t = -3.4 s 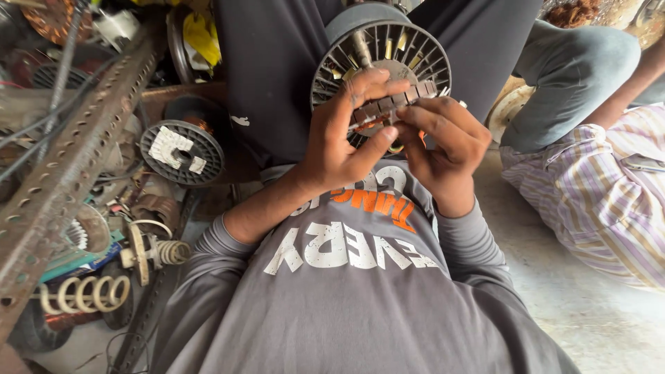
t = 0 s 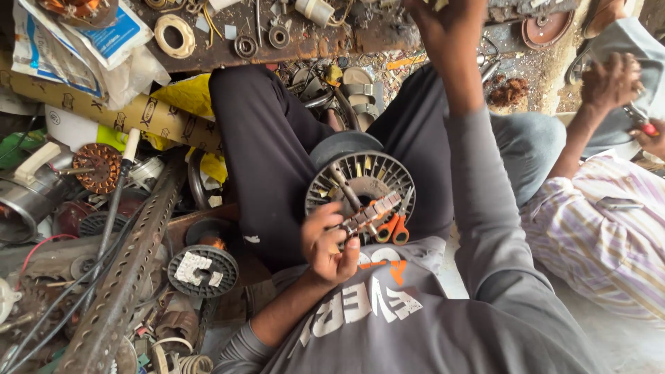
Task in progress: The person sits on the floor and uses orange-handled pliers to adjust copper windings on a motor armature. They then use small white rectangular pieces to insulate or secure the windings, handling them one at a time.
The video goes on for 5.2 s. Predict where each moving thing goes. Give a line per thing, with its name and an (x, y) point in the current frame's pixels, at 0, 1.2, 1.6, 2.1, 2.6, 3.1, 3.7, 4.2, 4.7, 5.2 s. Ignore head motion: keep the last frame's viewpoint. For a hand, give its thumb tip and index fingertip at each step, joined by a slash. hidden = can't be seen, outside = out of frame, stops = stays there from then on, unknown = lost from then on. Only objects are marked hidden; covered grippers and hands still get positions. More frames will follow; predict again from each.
copper-wound motor armature with shaft: (369, 215) (366, 208) (366, 208) (360, 206) (358, 207) (363, 219) (359, 211) (368, 190) (363, 189) (361, 187)
left hand: (351, 241)/(340, 238) (370, 276)/(367, 280) (358, 262)/(354, 263) (346, 232)/(341, 203) (355, 220)/(331, 200) (365, 239)/(335, 224) (347, 226)/(329, 206) (318, 216)/(318, 181) (334, 216)/(339, 177) (335, 217)/(343, 176)
right hand: (415, 21)/(429, 9) (380, 266)/(381, 273) (369, 268)/(376, 265) (359, 225)/(372, 215) (359, 212)/(375, 195) (361, 226)/(378, 208) (415, 206)/(398, 188) (425, 227)/(421, 210) (389, 234)/(408, 209) (390, 203)/(397, 211)

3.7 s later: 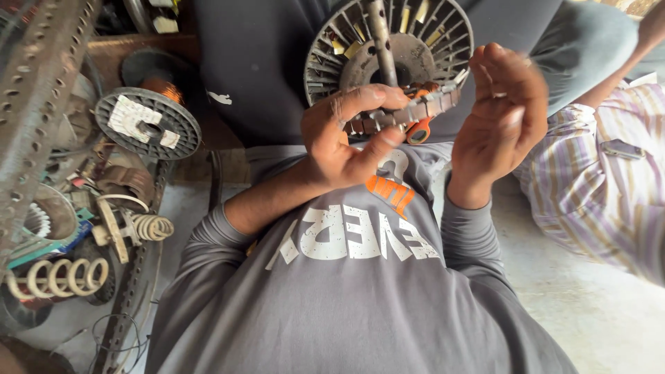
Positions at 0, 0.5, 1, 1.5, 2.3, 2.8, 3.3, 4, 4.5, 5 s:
copper-wound motor armature with shaft: (401, 111) (417, 83) (411, 81) (415, 76) (414, 86) (410, 68) (409, 59) (418, 81) (408, 82) (383, 114)
orange-handled scissors: (421, 121) (421, 121) (421, 121) (421, 121) (421, 121) (421, 121) (421, 121) (452, 129) (496, 95) hidden
left hand: (393, 131)/(378, 95) (355, 108)/(360, 51) (379, 113)/(395, 52) (381, 115)/(401, 52) (407, 123)/(397, 120) (382, 117)/(382, 106) (393, 112)/(396, 112) (372, 140)/(357, 71) (389, 131)/(389, 34) (398, 174)/(398, 184)
right hand: (504, 125)/(480, 91) (475, 152)/(484, 129) (428, 150)/(476, 125) (462, 111)/(476, 126) (501, 128)/(514, 132) (437, 127)/(439, 121) (436, 118)/(435, 112) (425, 145)/(481, 135) (515, 136)/(534, 123) outside

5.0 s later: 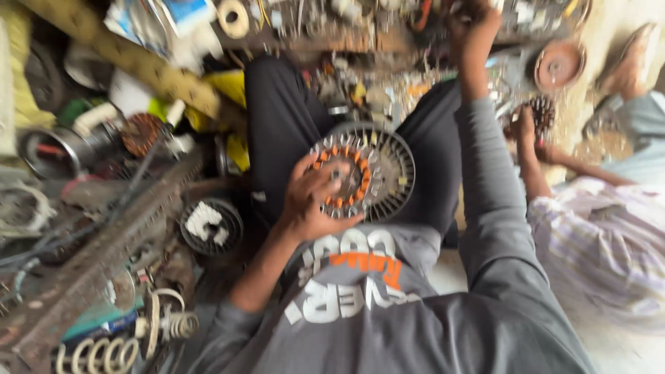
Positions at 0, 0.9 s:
copper-wound motor armature with shaft: (344, 177) (363, 209)
left hand: (362, 212)/(337, 177) (325, 245)/(325, 175)
right hand: outside (378, 216)/(391, 203)

